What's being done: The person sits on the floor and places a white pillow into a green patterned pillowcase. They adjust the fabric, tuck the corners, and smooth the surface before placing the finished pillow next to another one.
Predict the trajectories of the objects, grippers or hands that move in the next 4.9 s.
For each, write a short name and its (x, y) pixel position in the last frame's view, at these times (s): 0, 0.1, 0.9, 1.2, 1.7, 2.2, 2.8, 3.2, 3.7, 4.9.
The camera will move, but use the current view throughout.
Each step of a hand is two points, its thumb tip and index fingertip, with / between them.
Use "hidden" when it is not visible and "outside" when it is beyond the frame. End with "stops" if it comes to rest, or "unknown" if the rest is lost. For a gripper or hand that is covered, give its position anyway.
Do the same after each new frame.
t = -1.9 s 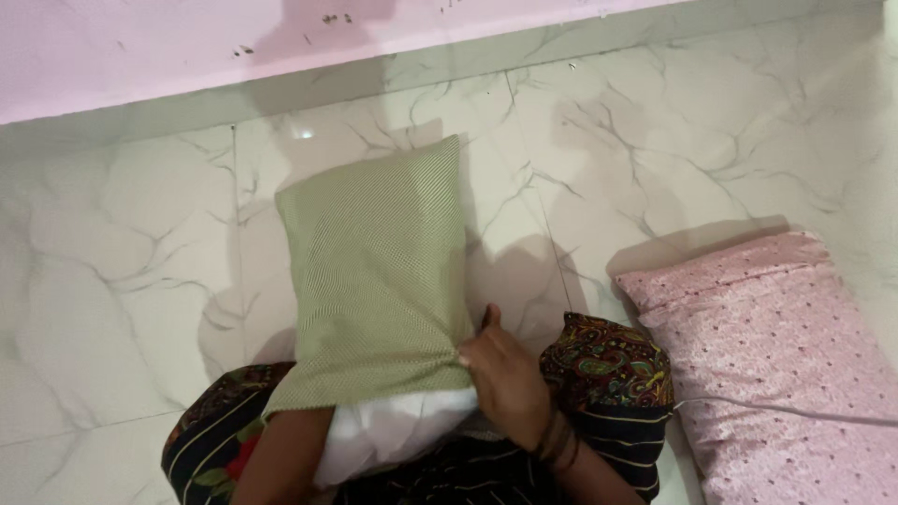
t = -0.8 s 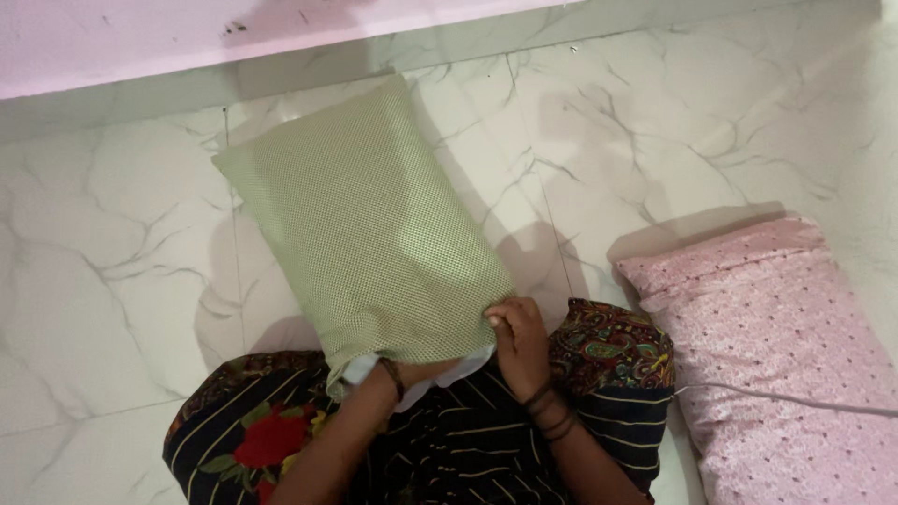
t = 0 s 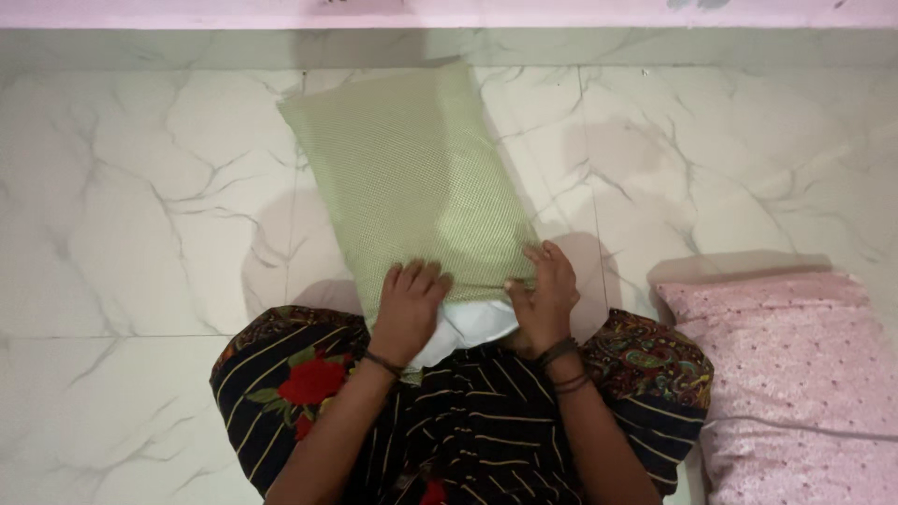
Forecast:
green checked pillowcase: (414, 189) (412, 188) (391, 204) (407, 204) (487, 100) (423, 168) (400, 180) (426, 180) (429, 182) (436, 193)
white pillow: (466, 327) (467, 326) (461, 346) (454, 344) hidden hidden hidden hidden hidden hidden
left hand: (435, 299)/(450, 280) (429, 301)/(442, 290) (437, 333)/(437, 323) (428, 285)/(434, 289) (412, 262)/(413, 245) (424, 275)/(421, 269) (290, 277)/(268, 300) (298, 278)/(297, 281) (307, 275)/(293, 273) (421, 233)/(400, 202)
right hand: (509, 283)/(527, 250) (504, 280)/(523, 251) (420, 216)/(445, 176) (474, 179)/(521, 168) (517, 137)/(530, 122) (473, 265)/(466, 251) (570, 211)/(572, 201) (601, 236)/(613, 241) (564, 229)/(573, 224) (510, 172)/(541, 152)

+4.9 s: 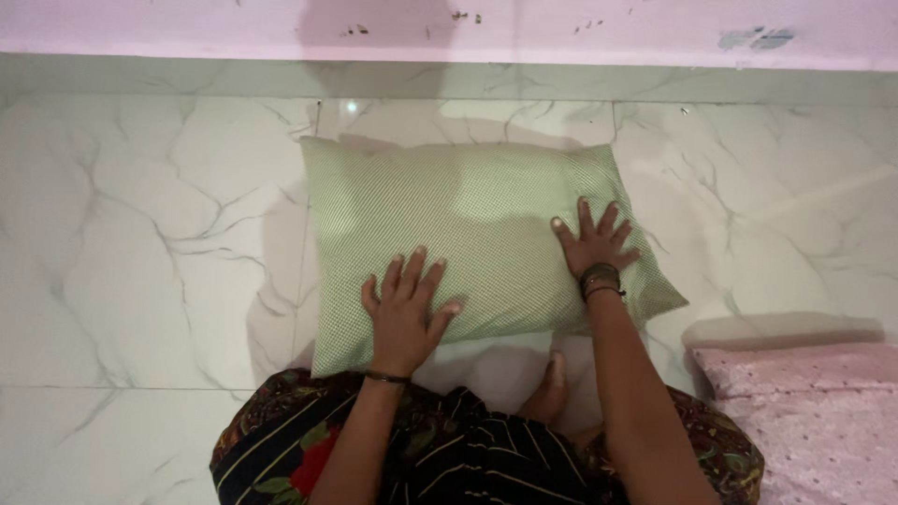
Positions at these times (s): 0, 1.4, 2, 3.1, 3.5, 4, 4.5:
green checked pillowcase: (470, 245) (477, 239) (467, 242) (473, 245) (469, 261) (476, 262) (500, 170)
left hand: (456, 300)/(432, 260) (446, 274)/(418, 236) (426, 282)/(380, 241) (309, 247)/(269, 234) (332, 229)/(298, 234) (330, 228)/(326, 216) (293, 223)/(301, 218)
right hand: (551, 222)/(584, 199) (575, 167)/(597, 151) (473, 295)/(499, 235) (678, 236)/(679, 221) (590, 240)/(595, 220) (632, 209)/(638, 198) (701, 209)/(692, 193)

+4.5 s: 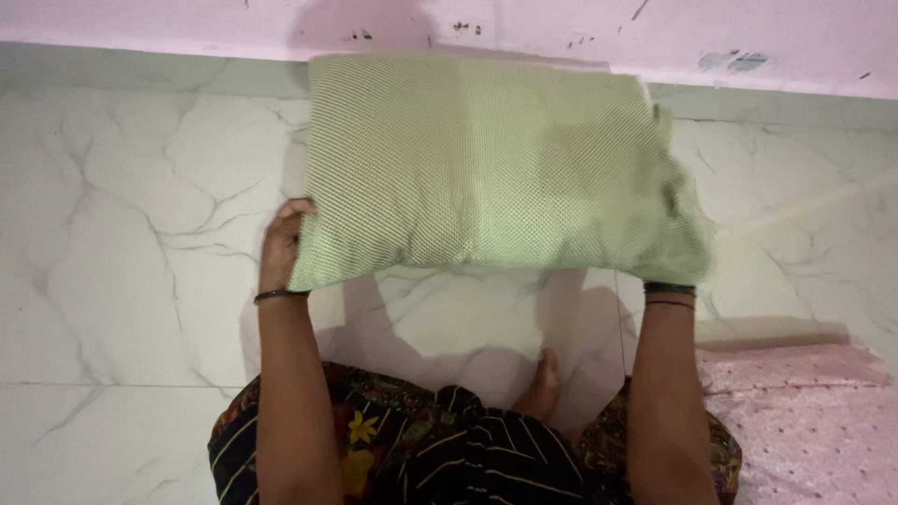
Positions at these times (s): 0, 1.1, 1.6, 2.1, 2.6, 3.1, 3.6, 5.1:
green checked pillowcase: (491, 168) (474, 188) (463, 214) (443, 225) (438, 213) (428, 252) (451, 235) (457, 232)
white pillow: hidden (619, 179) (651, 189) (610, 171) (605, 194) (599, 207) (592, 193) (603, 157)
left hand: (304, 208)/(312, 203) (438, 275)/(439, 237) (443, 317)/(441, 322) (463, 321)/(463, 313) (461, 315)/(465, 315) (484, 354)/(493, 355) (385, 274)/(387, 265) (435, 306)/(429, 307)
right hand: (664, 211)/(658, 198) (579, 255)/(584, 245) (556, 276)/(567, 270) (560, 271)/(560, 272) (546, 303)/(558, 304) (564, 299)/(568, 303) (573, 265)/(588, 273) (601, 179)/(605, 180)

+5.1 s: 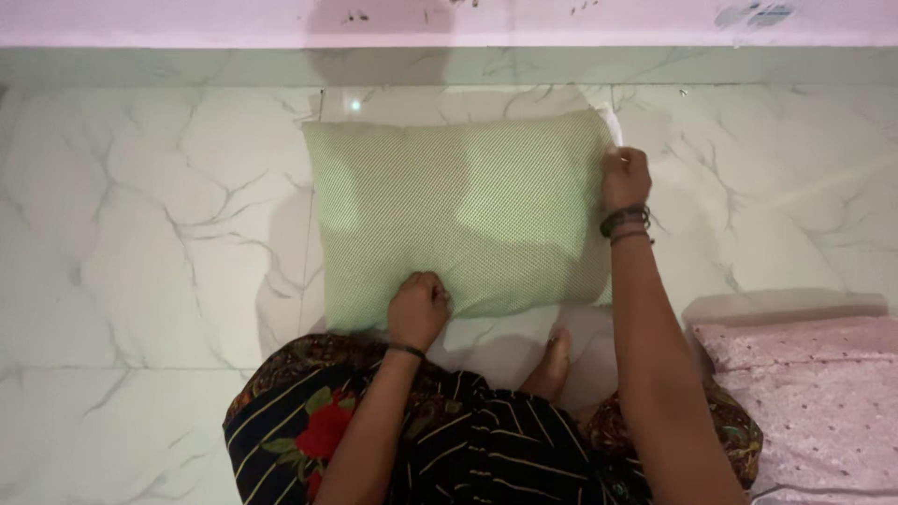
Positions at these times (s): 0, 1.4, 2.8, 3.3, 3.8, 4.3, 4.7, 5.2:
green checked pillowcase: (463, 217) (414, 280) (415, 270) (413, 267) (400, 256) (401, 255) (401, 259) (411, 261)
white pillow: (613, 130) (543, 182) (551, 237) hidden hidden hidden hidden hidden
left hand: (442, 293)/(436, 295) (480, 223)/(472, 220) (557, 258)/(553, 229) (545, 236)/(534, 200) (529, 199)/(482, 142) (491, 162)/(480, 133) (523, 193)/(491, 152) (531, 330)/(560, 301)
right hand: (613, 153)/(619, 155) (536, 207)/(546, 209) (566, 196)/(571, 186) (556, 207)/(557, 195) (589, 277)/(603, 252) (529, 335)/(538, 320) (521, 348)/(534, 308) (614, 271)/(620, 257)

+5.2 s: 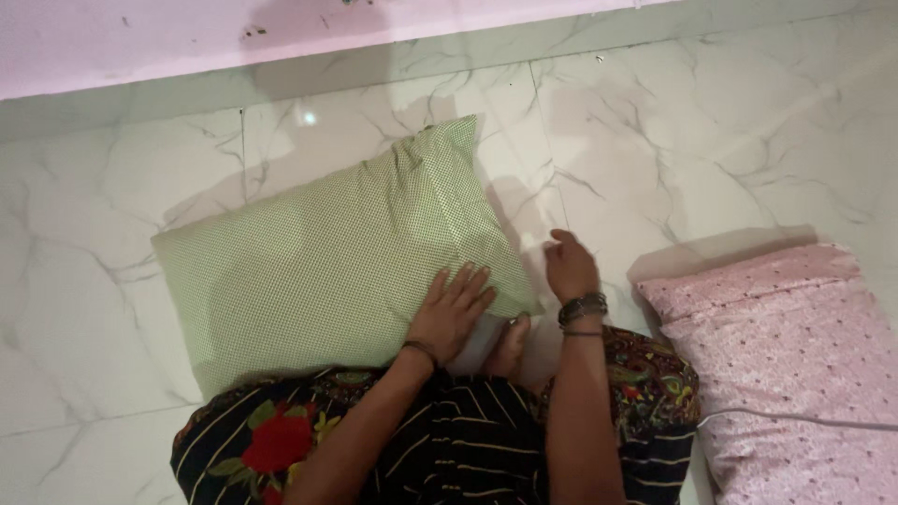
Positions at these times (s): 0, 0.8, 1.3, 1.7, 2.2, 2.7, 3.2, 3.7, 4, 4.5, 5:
green checked pillowcase: (344, 267) (338, 267) (332, 262) (330, 259) (337, 269) (355, 262) (353, 165) (392, 197) (381, 201) (380, 204) (389, 195)
left hand: (473, 315)/(496, 283) (466, 317)/(486, 289) (471, 311)/(481, 288) (473, 310)/(482, 294) (474, 303)/(486, 286) (183, 264)/(193, 270) (127, 251)/(138, 236) (257, 271)/(253, 276) (335, 241)/(296, 198) (395, 289)/(363, 237) (417, 264)/(400, 205)
right hand: (547, 245)/(553, 231) (505, 197)/(499, 202) (477, 143)/(480, 144) (395, 186)/(406, 152) (409, 177)/(422, 151) (467, 175)/(473, 170) (557, 127)/(562, 95) (568, 187)/(581, 178) (463, 185)/(482, 145) (458, 210)/(485, 175) (465, 166)/(486, 151)

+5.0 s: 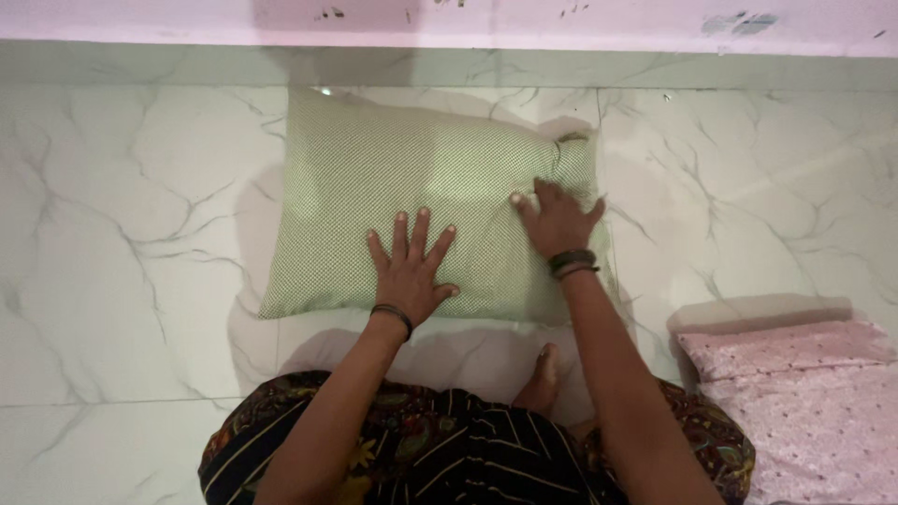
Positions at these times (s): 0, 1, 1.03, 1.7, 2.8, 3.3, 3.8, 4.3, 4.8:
green checked pillowcase: (438, 215) (440, 211) (441, 210) (445, 209) (453, 259) (473, 252) (460, 248) (456, 263) (456, 266)
left hand: (458, 292)/(451, 228) (462, 289)/(447, 229) (463, 287)/(447, 227) (452, 278)/(469, 250) (351, 223)/(335, 187) (370, 216)/(355, 180) (368, 212)/(351, 182) (385, 231)/(359, 195) (395, 367)/(398, 264)
right hand: (521, 197)/(541, 183) (440, 178)/(456, 147) (437, 177)/(454, 145) (441, 169)/(458, 143) (380, 213)/(384, 177) (352, 206)/(359, 175) (463, 182)/(482, 159) (535, 224)/(560, 190) (497, 334)/(508, 254)

